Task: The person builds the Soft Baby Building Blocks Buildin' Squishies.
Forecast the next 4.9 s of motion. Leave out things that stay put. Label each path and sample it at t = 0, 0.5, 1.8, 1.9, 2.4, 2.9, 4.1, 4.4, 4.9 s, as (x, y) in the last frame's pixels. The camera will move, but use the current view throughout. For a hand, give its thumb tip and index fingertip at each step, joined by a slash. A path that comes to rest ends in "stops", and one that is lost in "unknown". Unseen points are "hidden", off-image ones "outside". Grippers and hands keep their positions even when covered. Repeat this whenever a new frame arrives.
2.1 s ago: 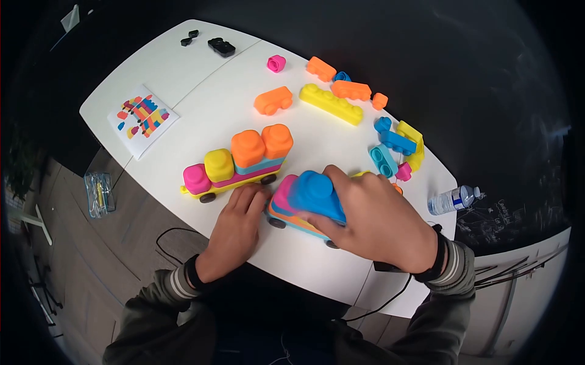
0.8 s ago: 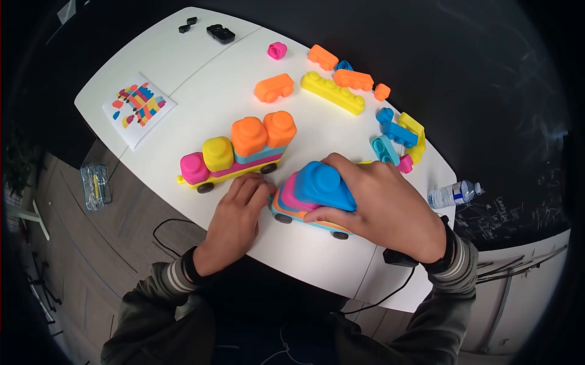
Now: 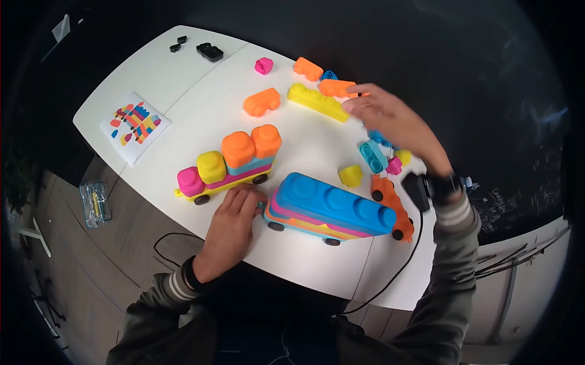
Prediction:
tall striped block wagon: (322, 217) (322, 217) (322, 217) (322, 217) (322, 217) (322, 217) (293, 213) (314, 213) (347, 179)
long blue four-stud block: (335, 202) (335, 202) (335, 202) (335, 202) (335, 202) (335, 202) (335, 202) (343, 201) (363, 157)
orange single-stud block: (367, 98) (369, 99) (322, 150) (310, 164) (292, 182) (292, 188) (308, 186) (315, 177) (358, 121)
left hand: (252, 211)/(262, 197) (249, 218)/(262, 196) (257, 213)/(262, 201) (258, 209)/(261, 199) (257, 211)/(259, 198) (261, 211)/(262, 198) (263, 212)/(264, 198) (263, 211)/(264, 189) (268, 214)/(267, 188)
right hand: (350, 108)/(345, 92) (360, 110)/(367, 89) (330, 166)/(311, 117) (319, 191)/(297, 133) (295, 214)/(293, 151) (300, 209)/(292, 160) (286, 212)/(314, 164) (329, 224)/(345, 183) (346, 190)/(371, 143)

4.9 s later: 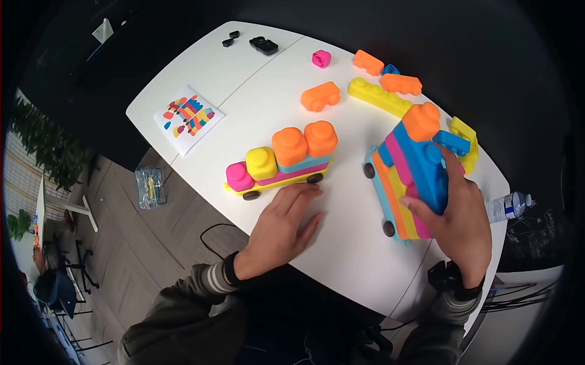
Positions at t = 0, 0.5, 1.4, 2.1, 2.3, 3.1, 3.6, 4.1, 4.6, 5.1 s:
tall striped block wagon: (407, 187) (379, 157) stops
long blue four-stud block: (425, 164) (394, 136) (389, 134) stops
orange single-stud block: (421, 121) (362, 97) (353, 93) stops
orange wheeled base: hidden hidden (447, 217) (395, 249) (399, 250) (399, 250) (399, 250) (379, 243) (358, 235) (397, 259)
blue three-stud block: (453, 142) (453, 142) (453, 142) (453, 142) (453, 142) (498, 157) (405, 257) (387, 250) (383, 246) (391, 246)
left hand: (319, 216)/(320, 190) (318, 218)/(320, 199) (319, 221)/(320, 202) (317, 219)/(321, 201) (318, 220)/(322, 201) (321, 221)/(323, 202) (351, 256)/(357, 210) (360, 262)/(376, 223) (358, 260)/(385, 231) (364, 264)/(380, 222)
right hand: (404, 200)/(434, 148) (393, 161)/(415, 118) (440, 246)/(455, 203) (410, 265)/(410, 231) (453, 178)/(456, 155) (489, 159)/(504, 134) (409, 280)/(399, 226) (383, 271)/(381, 210) (382, 272)/(372, 209) (419, 262)/(421, 211)

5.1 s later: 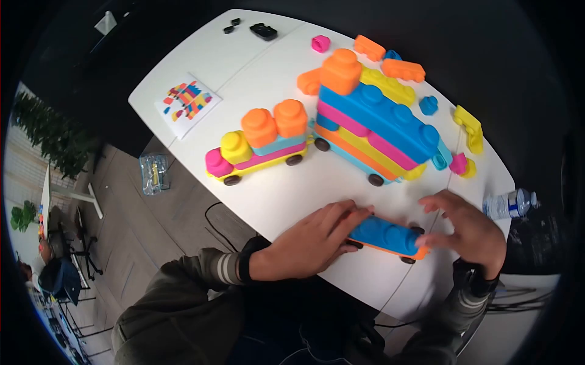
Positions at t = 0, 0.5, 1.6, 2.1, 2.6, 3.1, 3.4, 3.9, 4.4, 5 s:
tall striped block wagon: (373, 137) (373, 137) (373, 137) (373, 137) (373, 137) (373, 137) (373, 137) (369, 155) (364, 142) (364, 142)
long blue four-stud block: (382, 115) (382, 115) (382, 115) (382, 115) (382, 115) (382, 115) (382, 115) (384, 138) (380, 126) (380, 126)
orange single-stud block: (341, 71) (341, 71) (341, 71) (341, 71) (341, 71) (341, 71) (341, 71) (352, 77) (347, 73) (347, 73)
orange wheeled base: (391, 250) (389, 249) (383, 251) (381, 250) (385, 247) (383, 249) (383, 250) (385, 250) (386, 249) (389, 210)
blue three-stud block: (384, 235) (386, 234) (384, 236) (382, 235) (386, 232) (385, 234) (385, 234) (385, 235) (384, 235) (387, 224)
yellow single-stud block: (415, 172) (414, 172) (428, 252) (419, 258) (425, 249) (420, 251) (428, 251) (427, 251) (427, 251) (433, 218)
orange two-stud block: (310, 81) (310, 81) (310, 81) (310, 81) (310, 81) (310, 81) (310, 81) (310, 81) (310, 81) (335, 42)
left hand: (355, 253)/(372, 208) (351, 248)/(364, 200) stops
right hand: (413, 254)/(418, 201) (414, 184)/(418, 152) (438, 252)/(423, 235) (427, 259)/(419, 238) (438, 250)/(425, 231) (435, 244)/(426, 231) (428, 179)/(443, 135) (398, 205)/(408, 169) (391, 86)/(382, 70) (341, 55)/(346, 42)

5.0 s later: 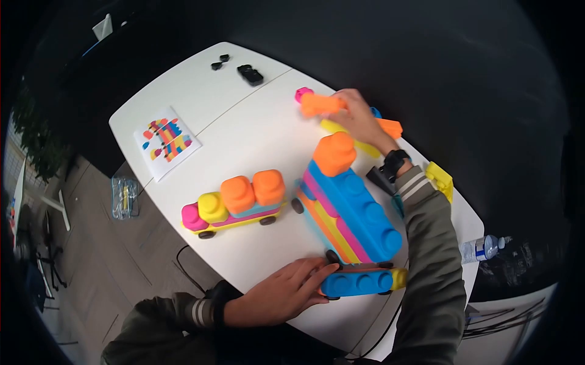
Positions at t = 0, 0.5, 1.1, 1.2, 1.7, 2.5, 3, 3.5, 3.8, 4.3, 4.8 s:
orange wheeled base: (358, 269) (357, 267) (357, 289) (359, 290) (367, 285) (347, 301) stops
blue three-stud block: (356, 283) (358, 280) (358, 280) (360, 279) (368, 276) (352, 296) stops
yellow single-stud block: (399, 278) (395, 271) (395, 275) (396, 275) (406, 276) (378, 300) (378, 300) (378, 300) (378, 300) (378, 300) hidden
orange two-stud block: (322, 104) (347, 101) (412, 124) (435, 145) (469, 220) (389, 304) (351, 319) (335, 300) (353, 292) (344, 285) (337, 289)
orange two-stud block: (347, 98) (344, 94) (429, 103) (456, 123) (498, 184) (424, 246) (374, 267) (403, 272) (397, 294) (387, 279) (375, 296)
left hand: (328, 301)/(335, 262) (325, 296)/(331, 260) (322, 293)/(326, 264) (322, 297)/(328, 267) (340, 296)/(348, 259) (319, 298)/(323, 244) (324, 295)/(336, 282) (301, 274)/(302, 253) (324, 277)/(343, 271) (329, 288)/(356, 258) (309, 283)/(354, 277)
right hand: (324, 113)/(331, 97) (340, 99)/(354, 107) (431, 104)/(427, 104) (462, 127)/(451, 122) (510, 206)/(496, 180) (430, 282)/(431, 234) (386, 288)/(377, 256) (417, 287)/(413, 261) (398, 306)/(406, 277) (403, 274)/(404, 266) (377, 303)/(378, 283)

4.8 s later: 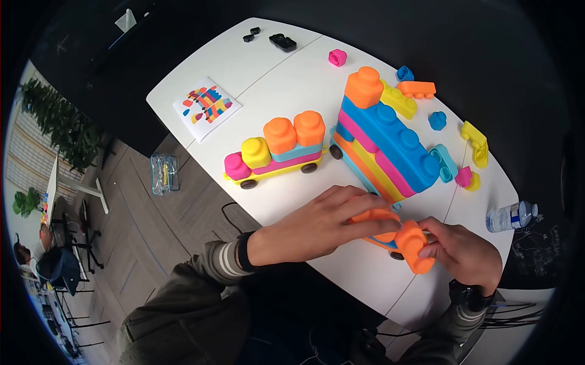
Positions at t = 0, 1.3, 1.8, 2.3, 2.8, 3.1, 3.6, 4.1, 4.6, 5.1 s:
orange wheeled base: (384, 246) (383, 246) (383, 247) (379, 247) (379, 245) (383, 244) (383, 242) (380, 238) (377, 236) hidden
blue three-stud block: (386, 242) (390, 244) (385, 244) (374, 243) (378, 241) (380, 240) (380, 236) (378, 233) (376, 231) hidden
orange two-stud block: (377, 224) (368, 225) (365, 221) (371, 222) (373, 224) (368, 222) (369, 216) (365, 221) (360, 222) hidden
orange two-stud block: (414, 246) (401, 238) (410, 237) (411, 237) (413, 236) (412, 235) (414, 234) (403, 234) (398, 235) hidden
yellow two-stud block: (473, 134) (473, 134) (473, 134) (470, 132) (469, 138) (478, 127) (458, 207) (389, 199) (376, 209) (364, 217)
left hand: (349, 231)/(393, 221) (357, 241)/(391, 225) (349, 236)/(387, 218) (344, 232)/(385, 217) (346, 229)/(390, 216) (354, 240)/(387, 220) (353, 231)/(373, 189) (353, 228)/(375, 177) (355, 228)/(372, 173) (350, 228)/(357, 183)
right hand: (415, 253)/(417, 233) (403, 250)/(393, 214) (461, 201)/(448, 182) (468, 134)/(473, 117) (470, 139)/(474, 130) (479, 127)/(482, 129) (451, 247)/(459, 187) (375, 212)/(394, 190) (386, 189)/(383, 183) (349, 244)/(361, 194)

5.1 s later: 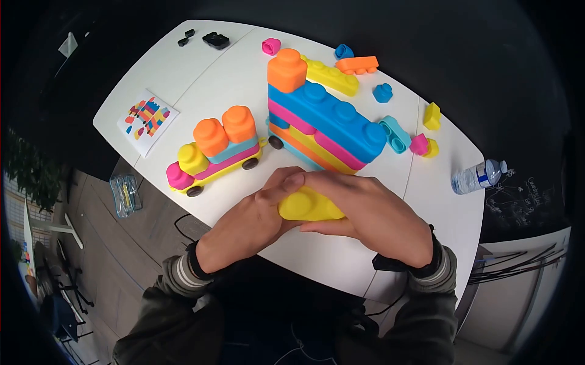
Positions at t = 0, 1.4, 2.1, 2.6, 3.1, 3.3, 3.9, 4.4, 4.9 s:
orange wheeled base: hidden (341, 226) (332, 231) (329, 232) (332, 232) (334, 231) (331, 231) (330, 230) (322, 228)
blue three-stud block: hidden (340, 222) (329, 228) (321, 228) (329, 228) (330, 227) (328, 227) (328, 227) (320, 224)
orange two-stud block: hidden (319, 221) (313, 225) (310, 222) (312, 224) (307, 223) (307, 222) (309, 223) hidden
orange two-stud block: hidden (376, 209) (369, 220) (364, 226) (369, 220) (368, 220) (366, 219) (368, 219) (350, 229)
yellow two-stud block: (311, 205) (322, 202) (314, 203) stops
teal two-stud block: (395, 133) (397, 141) (408, 198) (366, 227) (404, 171) (402, 180) stops
yellow single-stud block: (431, 148) (431, 148) (431, 148) (431, 148) (431, 148) (430, 147) (430, 145) (438, 146) (362, 217)
left hand: (301, 217)/(298, 171) (307, 223)/(307, 164) (288, 216)/(305, 177) (286, 216)/(302, 178) (288, 214)/(304, 179) (281, 215)/(305, 183) (283, 216)/(302, 180) (284, 219)/(302, 180) (282, 214)/(300, 180)
right hand: (299, 236)/(302, 182) (398, 150)/(401, 123) (417, 224)/(414, 188) (392, 227)/(381, 181) (411, 171)/(405, 157) (418, 172)/(413, 159) (418, 145)/(429, 132) (422, 167)/(429, 131) (351, 240)/(358, 195)

